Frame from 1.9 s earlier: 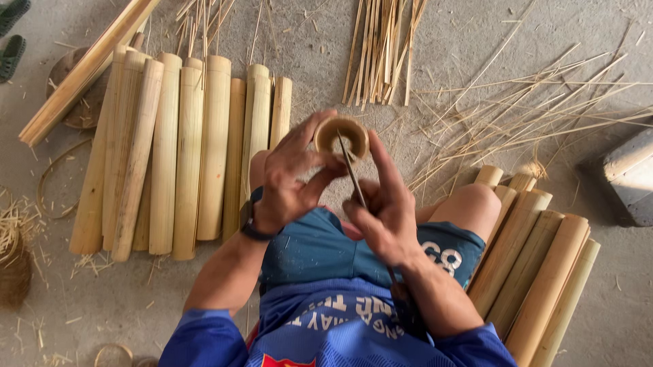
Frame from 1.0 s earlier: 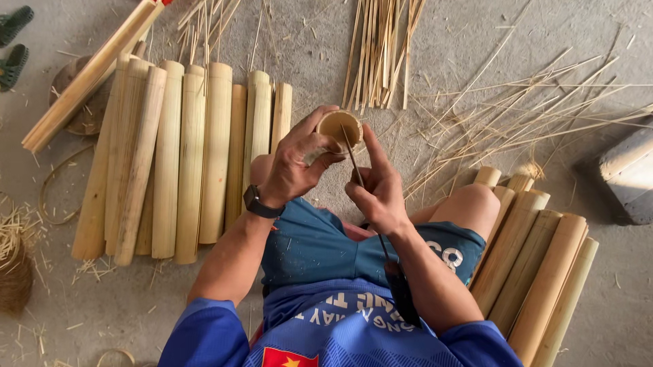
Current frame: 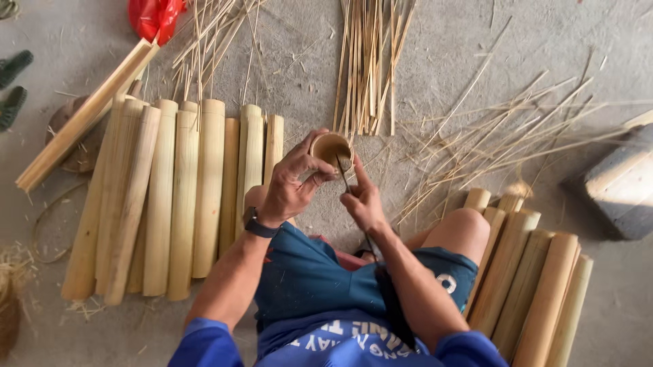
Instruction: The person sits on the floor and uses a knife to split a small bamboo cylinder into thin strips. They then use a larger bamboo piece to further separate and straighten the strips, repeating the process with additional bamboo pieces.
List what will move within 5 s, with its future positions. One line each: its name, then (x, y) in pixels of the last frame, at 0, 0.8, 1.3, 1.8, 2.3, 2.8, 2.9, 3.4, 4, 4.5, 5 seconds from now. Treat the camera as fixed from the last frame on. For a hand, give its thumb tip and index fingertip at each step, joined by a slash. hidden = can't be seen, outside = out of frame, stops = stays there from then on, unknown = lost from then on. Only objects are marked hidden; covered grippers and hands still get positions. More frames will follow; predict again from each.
long knife with black handle: (369, 243) (375, 248) (368, 247) (374, 251) (373, 251) (373, 249) (376, 250) (373, 253) stops
left hand: (333, 177)/(331, 170) (345, 174)/(344, 163) (329, 174)/(325, 164) (339, 178)/(336, 169) (341, 178)/(339, 170) (328, 170)/(329, 166) (332, 175)/(331, 164) (340, 180)/(335, 174) (332, 182)/(333, 173) (336, 181)/(333, 172) (327, 174)/(327, 166)
right hand: (346, 195)/(358, 147) (353, 202)/(374, 141) (342, 197)/(352, 149) (351, 206)/(369, 144) (348, 207)/(366, 144) (343, 196)/(345, 158) (352, 206)/(360, 153) (348, 210)/(367, 145) (350, 206)/(357, 158) (346, 209)/(362, 146) (346, 202)/(354, 159)

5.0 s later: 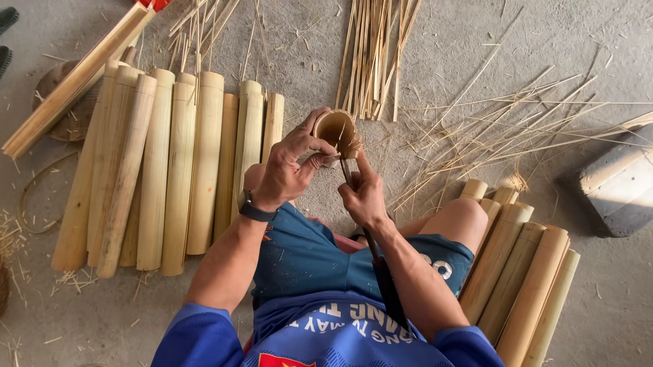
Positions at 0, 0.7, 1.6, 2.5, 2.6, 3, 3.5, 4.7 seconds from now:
hollow bamboo cylinder: (336, 134) (339, 148) (333, 143) (334, 140) (336, 144) (341, 147) (341, 139) (345, 142)
left hand: (332, 159)/(333, 151) (345, 172)/(342, 164) (336, 170)/(333, 158) (335, 169)/(330, 158) (337, 170)/(333, 158) (344, 173)/(341, 162) (343, 160)/(342, 156) (345, 165)/(342, 158)
right hand: (348, 188)/(359, 145) (350, 206)/(369, 138) (346, 200)/(366, 135) (351, 203)/(365, 145) (353, 204)/(370, 142) (351, 204)/(369, 139) (353, 195)/(367, 129) (354, 197)/(375, 136)

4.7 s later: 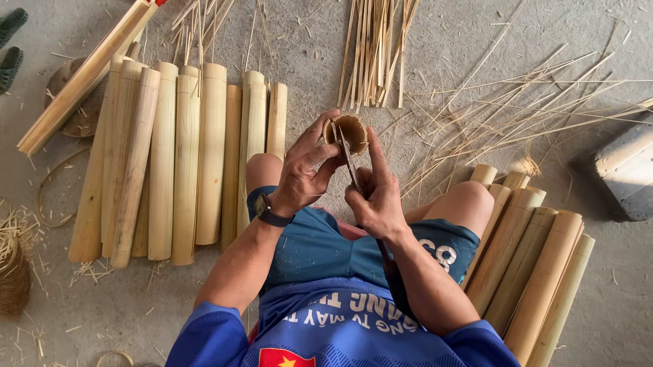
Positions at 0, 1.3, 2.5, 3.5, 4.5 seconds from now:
hollow bamboo cylinder: (346, 136) (345, 138) (342, 136) (334, 125) (346, 149)
left hand: (347, 160)/(343, 153) (346, 161)/(344, 147) (343, 158)/(339, 148) (335, 152)/(331, 143) (345, 179)/(336, 170)
right hand: (356, 191)/(376, 129) (357, 196)/(375, 131) (357, 195)/(374, 131) (348, 179)/(357, 126) (362, 216)/(381, 142)

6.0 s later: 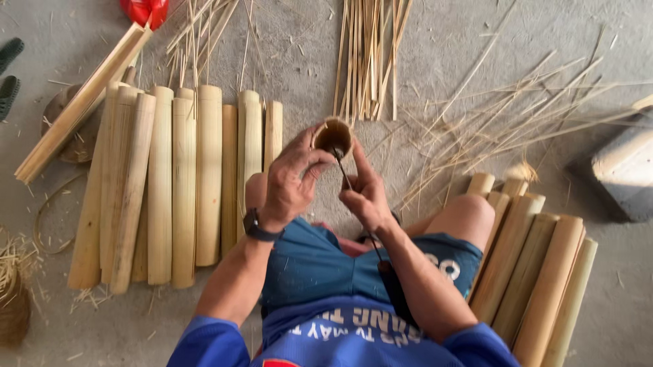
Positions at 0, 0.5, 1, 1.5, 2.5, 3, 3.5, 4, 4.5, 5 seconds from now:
hollow bamboo cylinder: (334, 140) (341, 142) (339, 144) (334, 130) (339, 143) (325, 140) (336, 147) (336, 144) (328, 136) (328, 124)
left hand: (334, 163)/(333, 156) (339, 165)/(336, 153) (341, 168)/(337, 158) (332, 158)/(331, 152) (342, 168)/(340, 159) (330, 173)/(326, 163) (343, 173)/(336, 160) (341, 171)/(337, 159) (335, 157)/(336, 148) (328, 145)/(326, 141)
right hand: (343, 194)/(353, 133) (354, 201)/(371, 135) (352, 202)/(366, 133) (352, 189)/(363, 136) (350, 199)/(368, 132) (346, 196)/(354, 144) (350, 203)/(366, 137) (349, 205)/(363, 137) (340, 194)/(350, 125) (343, 174)/(351, 122)

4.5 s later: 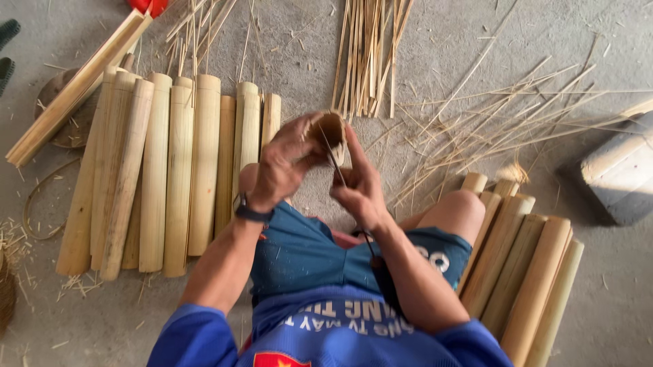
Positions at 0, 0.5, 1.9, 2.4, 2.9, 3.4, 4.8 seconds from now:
long knife with black handle: (366, 234) (370, 237) (352, 284) stops
hollow bamboo cylinder: (326, 134) (327, 122) (338, 145) (338, 145) (305, 151) (336, 138) (324, 141)
bunch of split bamboo slats: hidden hidden hidden hidden (431, 142) (363, 163) (368, 152)
left hand: (334, 155)/(335, 146) (326, 143)/(325, 139) (336, 157)/(348, 142) (351, 168)/(327, 155) (301, 153)/(283, 158) (348, 168)/(342, 148) (335, 163)/(312, 154)
right hand: (338, 191)/(348, 124) (341, 173)/(350, 121) (334, 164)/(345, 147) (338, 165)/(345, 157) (453, 117)/(458, 122) (332, 166)/(339, 147) (341, 156)/(346, 151)

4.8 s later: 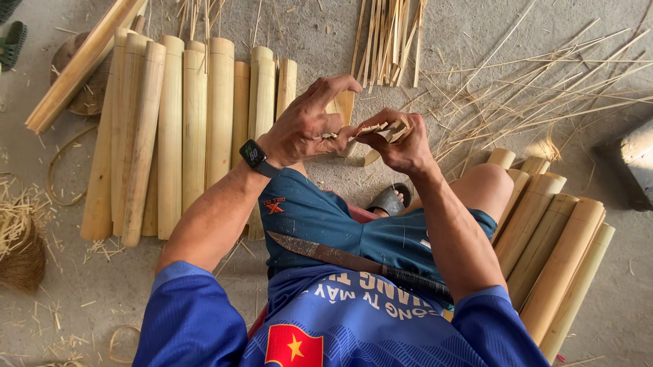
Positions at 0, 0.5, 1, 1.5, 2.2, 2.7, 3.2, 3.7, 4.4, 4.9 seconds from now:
hollow bamboo cylinder: (341, 120) (333, 129) (333, 131) (341, 115) (332, 111) (308, 108) (338, 113) (360, 135) (330, 119) (326, 119)
bunch of split bamboo slats: (388, 134) (390, 145) (387, 142) (367, 108) (381, 98) (476, 114) (404, 134) stops
split bamboo slat: hidden hidden hidden hidden hidden hidden hidden hidden (429, 132) (436, 175)
left hand: (352, 145)/(327, 134) (339, 147)/(315, 148) (336, 155)/(314, 153) (355, 122)/(351, 114) (337, 130)/(326, 130) (319, 110)/(300, 98) (332, 125)/(328, 108) (346, 147)/(349, 134) (326, 127)/(321, 101) (322, 118)/(317, 106)
right hand: (359, 136)/(363, 131) (359, 143)/(363, 137) (358, 139)/(361, 134) (342, 129)/(343, 119) (358, 135)/(366, 130) (511, 119)/(528, 115) (414, 204)/(405, 197) (348, 149)/(356, 135) (444, 119)/(441, 116) (476, 192)/(479, 182)

